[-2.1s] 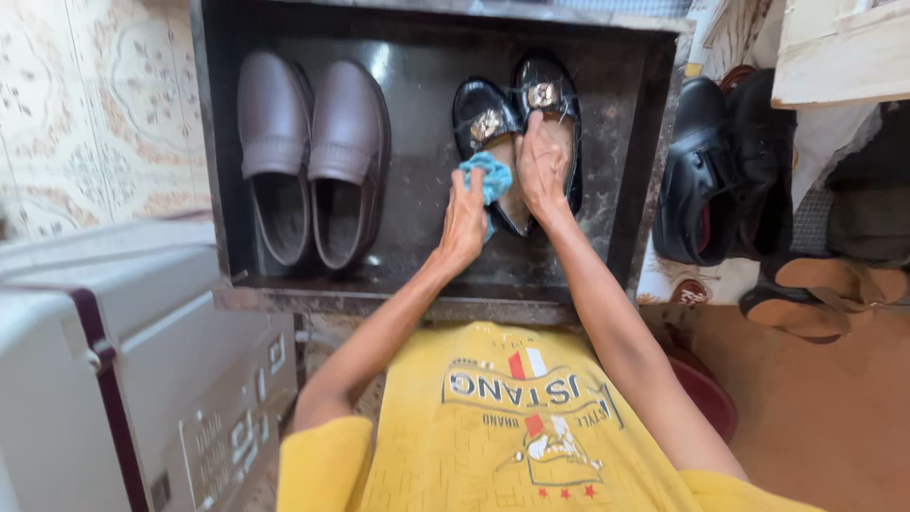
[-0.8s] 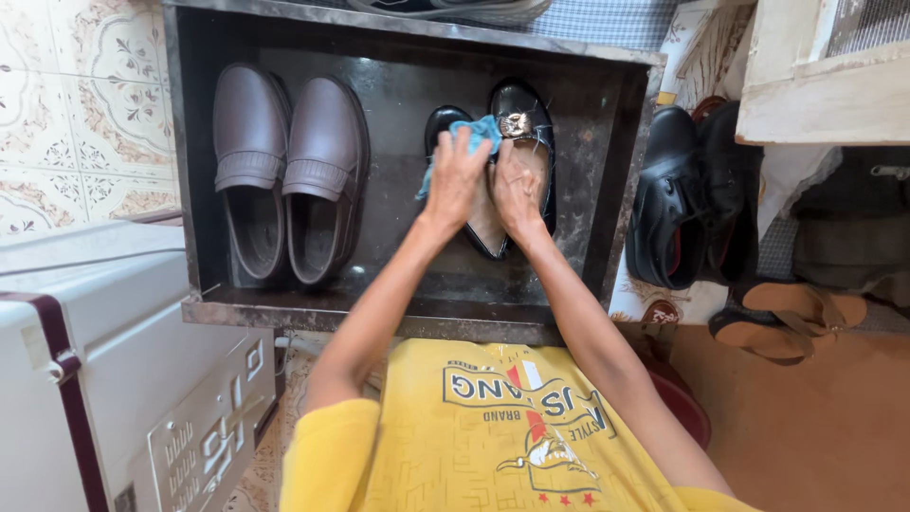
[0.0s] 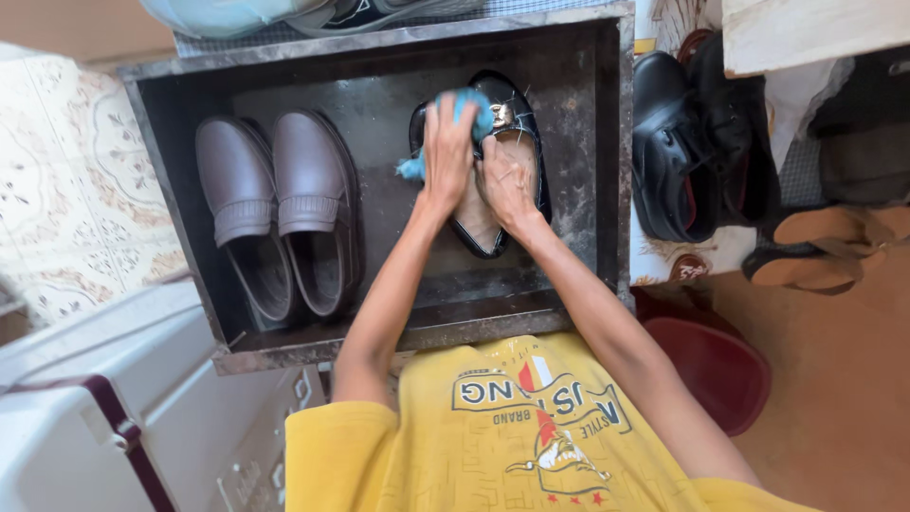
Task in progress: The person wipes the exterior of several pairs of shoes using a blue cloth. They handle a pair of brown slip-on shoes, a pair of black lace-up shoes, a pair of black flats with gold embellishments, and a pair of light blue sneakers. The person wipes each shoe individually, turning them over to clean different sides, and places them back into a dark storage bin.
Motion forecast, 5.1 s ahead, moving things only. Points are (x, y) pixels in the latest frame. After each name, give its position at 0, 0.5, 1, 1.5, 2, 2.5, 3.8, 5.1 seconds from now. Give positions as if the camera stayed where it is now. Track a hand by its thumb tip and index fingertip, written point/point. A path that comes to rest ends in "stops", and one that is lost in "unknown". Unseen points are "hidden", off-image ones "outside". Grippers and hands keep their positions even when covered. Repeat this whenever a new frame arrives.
blue cloth: (469, 114) (493, 91) (506, 122) (502, 101) (510, 161) (500, 100) (457, 144) (456, 194)
pair of black flats with gold buckles: (486, 156) (473, 163) (465, 156) (472, 165) (463, 140) (472, 157) (485, 151) (485, 156)
left hand: (461, 130)/(475, 104) (482, 107)/(499, 75) (545, 142)/(560, 139) (538, 131)/(541, 129) (535, 128)/(544, 121) (543, 118)/(547, 116) (469, 169)/(484, 147) (437, 202)/(443, 172)
right hand: (482, 157)/(489, 134) (477, 163)/(481, 137) (476, 175)/(477, 155) (478, 168)/(480, 148) (477, 164)/(479, 148) (485, 162)/(488, 141) (488, 161)/(492, 145) (493, 160)/(496, 149)

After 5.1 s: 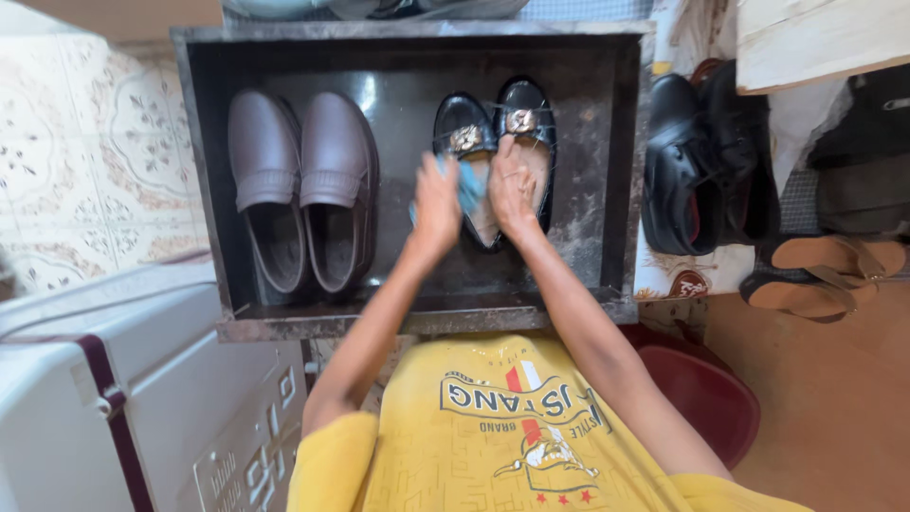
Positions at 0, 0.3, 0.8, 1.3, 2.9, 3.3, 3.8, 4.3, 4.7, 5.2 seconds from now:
blue cloth: (464, 185) (496, 231) (620, 207) (547, 210) (448, 177) (374, 116) (481, 170) (534, 143) (484, 108) (472, 100)
pair of black flats with gold buckles: (496, 154) (492, 142) (798, 204) (735, 79) hidden (711, 78) stops
grey and navy sneaker: outside outside outside outside outside (455, 191) (420, 223) (427, 222) (436, 219) (440, 203)
grey and navy sneaker: hidden hidden outside outside outside (500, 116) (455, 152) (470, 139) (488, 149) (492, 143)
left hand: (443, 192)/(452, 162) (483, 232)/(485, 213) (606, 209)/(614, 187) (534, 213)/(533, 194) (440, 175)/(445, 147) (364, 123)/(355, 104) (535, 158)/(545, 144) (527, 128)/(540, 114) (477, 112)/(486, 97) (468, 137)/(480, 113)
right hand: (504, 157)/(507, 147) (505, 145)/(510, 127) (776, 200)/(793, 181) (781, 24)/(787, 16) outside (519, 203)/(516, 165) (483, 206)/(487, 199) (503, 214)/(503, 182) (507, 205)/(507, 182) (509, 207)/(514, 186)

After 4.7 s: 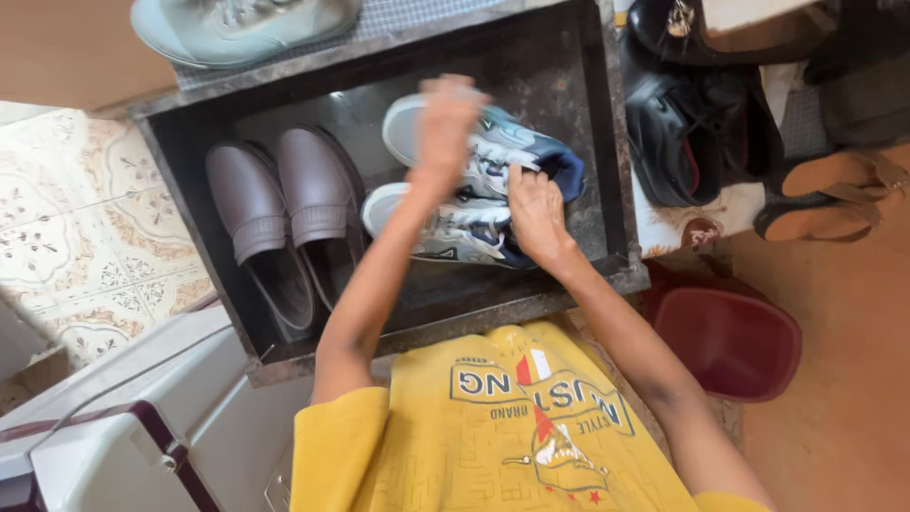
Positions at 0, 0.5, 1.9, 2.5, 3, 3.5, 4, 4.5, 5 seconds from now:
blue cloth: (481, 110) (467, 104) (372, 175) (444, 225) (375, 189) (532, 225) (451, 179) (565, 197) (443, 137)
grey and navy sneaker: (452, 228) (455, 213) (457, 199) (458, 209) (472, 214) (443, 201) (472, 194) (492, 190) (509, 214)
grey and navy sneaker: (491, 146) (495, 142) (488, 132) (524, 117) stops
left hand: (474, 115)/(481, 99) (470, 142)/(478, 116) (381, 190)/(364, 172) (432, 236)/(423, 218) (423, 171)/(429, 156) (543, 221)/(555, 214) (441, 212)/(441, 182) (541, 223)/(552, 198) (430, 160)/(433, 147)
right hand: (522, 200)/(517, 177) (526, 205)/(528, 184) (513, 198)/(525, 176) (535, 268)/(534, 235) (532, 284)/(523, 267) (510, 278)/(506, 279) (536, 255)/(530, 234) (598, 151)/(601, 192) (568, 200)/(575, 223)

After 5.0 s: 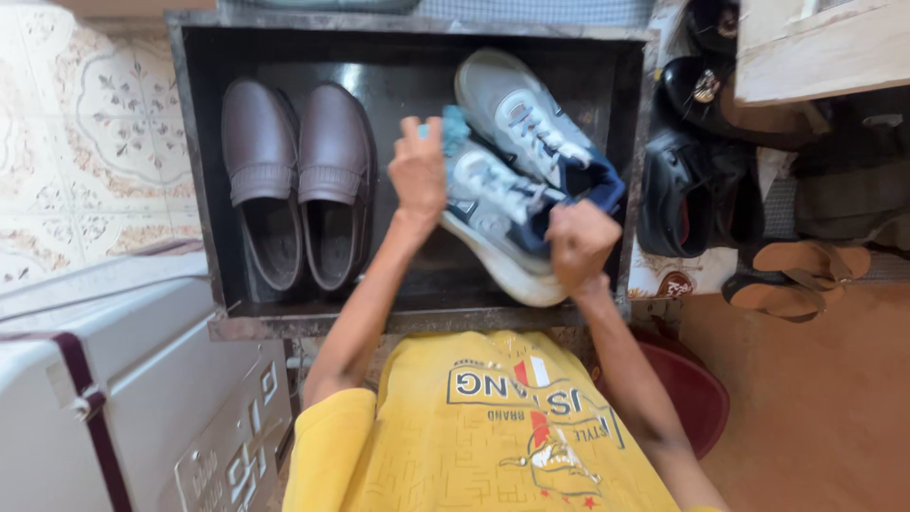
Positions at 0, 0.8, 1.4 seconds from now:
grey and navy sneaker: (498, 213) (483, 192) (490, 205)
left hand: (433, 146)/(438, 135) (462, 148)/(469, 119) (430, 127)/(438, 105)
right hand: (559, 208)/(560, 233) (514, 232)/(525, 240) (571, 220)/(573, 212)

